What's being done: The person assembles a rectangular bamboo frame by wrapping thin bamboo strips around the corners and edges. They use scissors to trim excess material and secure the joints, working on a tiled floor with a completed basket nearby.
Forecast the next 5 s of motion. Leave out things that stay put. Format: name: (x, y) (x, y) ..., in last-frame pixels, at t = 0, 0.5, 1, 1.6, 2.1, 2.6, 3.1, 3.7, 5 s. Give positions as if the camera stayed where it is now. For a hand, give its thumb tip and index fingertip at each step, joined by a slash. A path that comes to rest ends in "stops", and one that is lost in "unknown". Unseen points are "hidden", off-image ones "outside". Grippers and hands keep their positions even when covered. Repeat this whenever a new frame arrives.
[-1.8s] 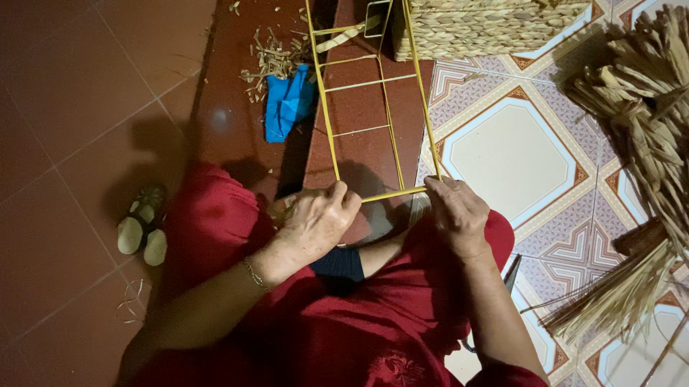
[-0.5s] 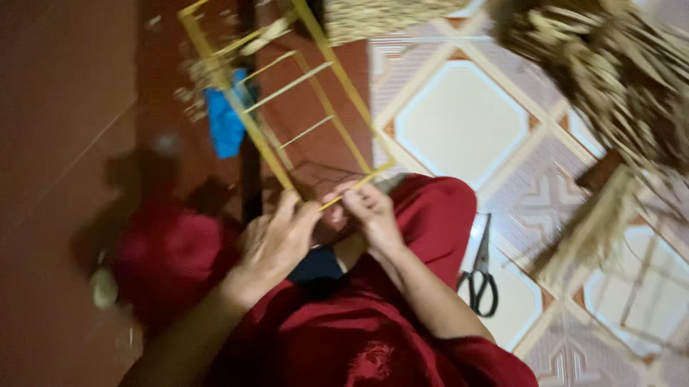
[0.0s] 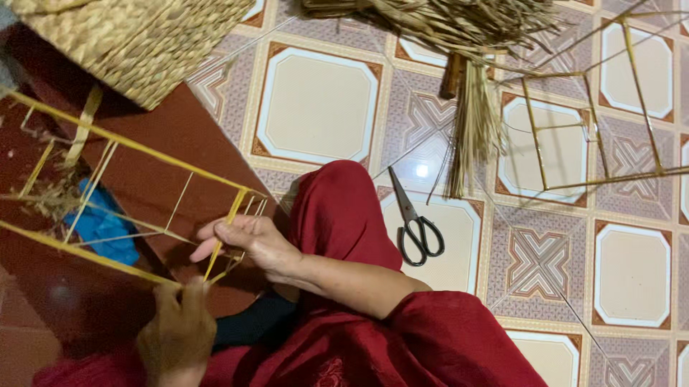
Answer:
yellow rectangular basket frame: (118, 193) (102, 190) (105, 170) (113, 154) (98, 152) (94, 153) (95, 153) (90, 152) (90, 152)
black scissors: (412, 220) (412, 220) (412, 220) (411, 190) (415, 173) (307, 248) (279, 252) (321, 234) hidden
left hand: (202, 288)/(198, 285) (212, 279)/(204, 274) (228, 254)/(205, 237) (207, 241)/(195, 241) (198, 247)/(189, 247) (201, 246)/(195, 247) (207, 245)/(201, 248) (195, 260)/(193, 261) (82, 236)/(84, 225)
right hand: (218, 225)/(200, 234) (227, 208)/(212, 221) (328, 182)/(316, 179) (417, 224)/(428, 202) (411, 180)/(415, 165) (330, 238)/(315, 230) (304, 247)/(287, 232) (331, 222)/(318, 201) (135, 210)/(104, 196)

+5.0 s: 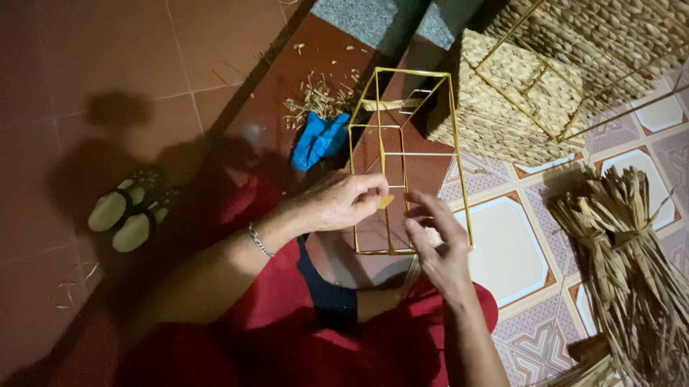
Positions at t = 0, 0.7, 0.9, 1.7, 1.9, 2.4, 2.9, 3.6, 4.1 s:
roll of yellow tape: (379, 202) (371, 198) (369, 197) (358, 167) (353, 169) hidden hidden hidden hidden
left hand: (380, 200)/(382, 195) (381, 201)/(380, 194) (373, 200)/(371, 177) (383, 165)/(357, 158) (383, 162)/(356, 153) (383, 160)/(359, 150) (377, 159)/(371, 159) (378, 164)/(369, 163) (379, 162)/(374, 154)
right hand: (411, 223)/(411, 200) (391, 203)/(393, 204) (407, 192)/(410, 194) (459, 161)/(462, 164) (457, 160)/(459, 160) (451, 155)/(453, 162) (447, 156)/(445, 154) (450, 164)/(440, 159) (387, 163)/(388, 162)

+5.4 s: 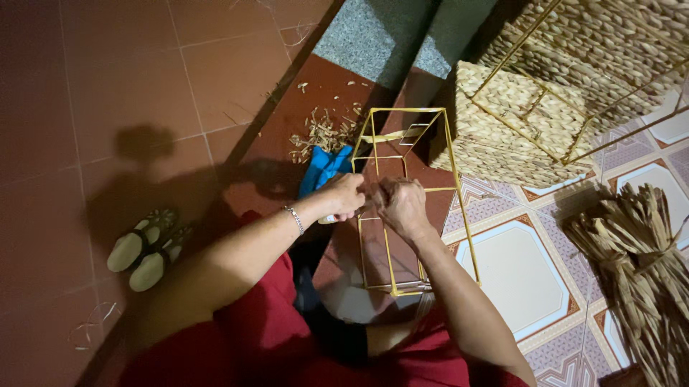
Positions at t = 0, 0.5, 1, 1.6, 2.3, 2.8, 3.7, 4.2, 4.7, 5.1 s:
yellow rectangular basket frame: (411, 200) (393, 206) (390, 234) (391, 232) (391, 231) (391, 230) (391, 231) (389, 231) stops
roll of yellow tape: (332, 215) (392, 186) (417, 228) (362, 224) (307, 223) (305, 219) (300, 212) (309, 202) (319, 192) (326, 184)
left hand: (362, 196)/(360, 194) (384, 172)/(378, 190) (415, 217)/(413, 227) (370, 215)/(356, 223) (336, 224)/(307, 215) (336, 218)/(336, 209) (338, 224)/(336, 221) (333, 221)/(332, 221) (344, 229)/(336, 226) (337, 225)/(333, 224)
right hand: (374, 188)/(383, 192) (447, 182)/(442, 191) (443, 228)/(445, 219) (435, 235)/(447, 217) (444, 232)/(453, 216) (441, 233)/(448, 229) (428, 236)/(431, 233) (443, 234)/(453, 210) (434, 240)/(430, 229) (432, 231)/(428, 232)

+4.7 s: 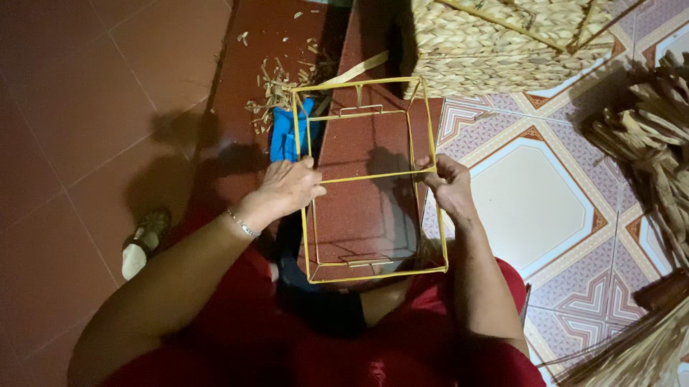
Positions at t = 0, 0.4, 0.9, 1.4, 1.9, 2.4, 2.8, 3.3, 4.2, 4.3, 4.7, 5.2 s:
yellow rectangular basket frame: (368, 180) (366, 181) (363, 178) (363, 183) (363, 186) (362, 186) (365, 184) (365, 184) (345, 196) (340, 195) (349, 195) (369, 180)
roll of yellow tape: (273, 158) (278, 147) (303, 204) (302, 190) stops
left hand: (319, 189)/(310, 188) (308, 187)/(305, 187) (314, 189)/(306, 174) (377, 92)/(376, 84) (401, 84)/(401, 85) (406, 76)/(402, 75) (372, 86)/(377, 83) (362, 91)/(360, 71) (343, 105)/(357, 83) (343, 108)/(355, 81) (337, 114)/(353, 75) (324, 145)/(320, 124)
right hand: (426, 175)/(420, 162) (420, 165)/(418, 168) (416, 163)/(414, 160) (416, 167)/(414, 164) (415, 170)/(413, 165) (416, 171)/(414, 165) (418, 168)/(415, 163) (419, 169)/(416, 164) (407, 180)/(407, 174) (404, 183)/(405, 179) (402, 187)/(403, 179) (429, 162)/(422, 159)

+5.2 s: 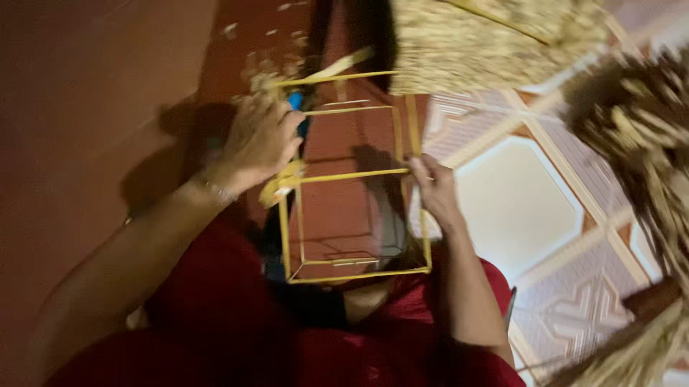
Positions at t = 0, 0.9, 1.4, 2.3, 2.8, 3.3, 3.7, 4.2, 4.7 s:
yellow rectangular basket frame: (350, 177) (350, 156) (355, 157) (361, 160) (382, 168) (372, 167) stops
roll of yellow tape: (280, 185) (251, 171) (263, 178) (304, 161) (358, 175) hidden hidden hidden (253, 163)
left hand: (301, 140)/(298, 118) (286, 159)/(276, 176) (296, 161)/(283, 174) (323, 136)/(346, 148) (383, 159)/(382, 167) (330, 158)/(300, 150) (330, 153)/(309, 139) (336, 159)/(330, 156) (340, 155)/(331, 152)
right hand: (411, 160)/(405, 156) (304, 163)/(304, 157) (292, 160)/(304, 158) (429, 148)/(421, 153) (436, 160)/(436, 157) (435, 156)/(438, 149) (430, 157)/(438, 149) (409, 169)/(415, 163) (406, 159)/(424, 158)

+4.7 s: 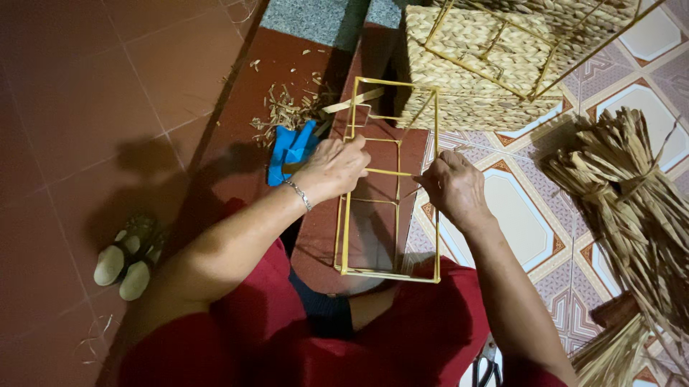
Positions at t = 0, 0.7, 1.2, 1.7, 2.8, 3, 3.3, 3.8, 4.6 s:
yellow rectangular basket frame: (388, 180) (388, 169) (387, 170) (388, 174) (389, 164) (387, 160) (384, 158) (384, 156) (379, 168)
black scissors: (487, 360) (487, 360) (487, 360) (487, 360) (519, 370) (535, 317) (398, 267) (342, 214) (391, 220)
roll of yellow tape: (296, 169) hidden hidden hidden (318, 180) (318, 175) (321, 175) (327, 178) (334, 172)
left hand: (363, 171)/(354, 169) (354, 167)/(351, 164) (359, 170)/(350, 171) (367, 171)/(353, 169) (352, 163)/(342, 160) (351, 161)/(342, 158) (352, 154)/(347, 152) (352, 155)/(349, 158) (365, 143)/(358, 145)
right hand: (417, 178)/(433, 177) (396, 191)/(405, 168) (341, 231)/(352, 238) (417, 306)/(423, 296) (538, 357)/(518, 360) (587, 350)/(534, 308) (477, 261)/(404, 263) (403, 195)/(370, 213) (469, 204)/(402, 199)

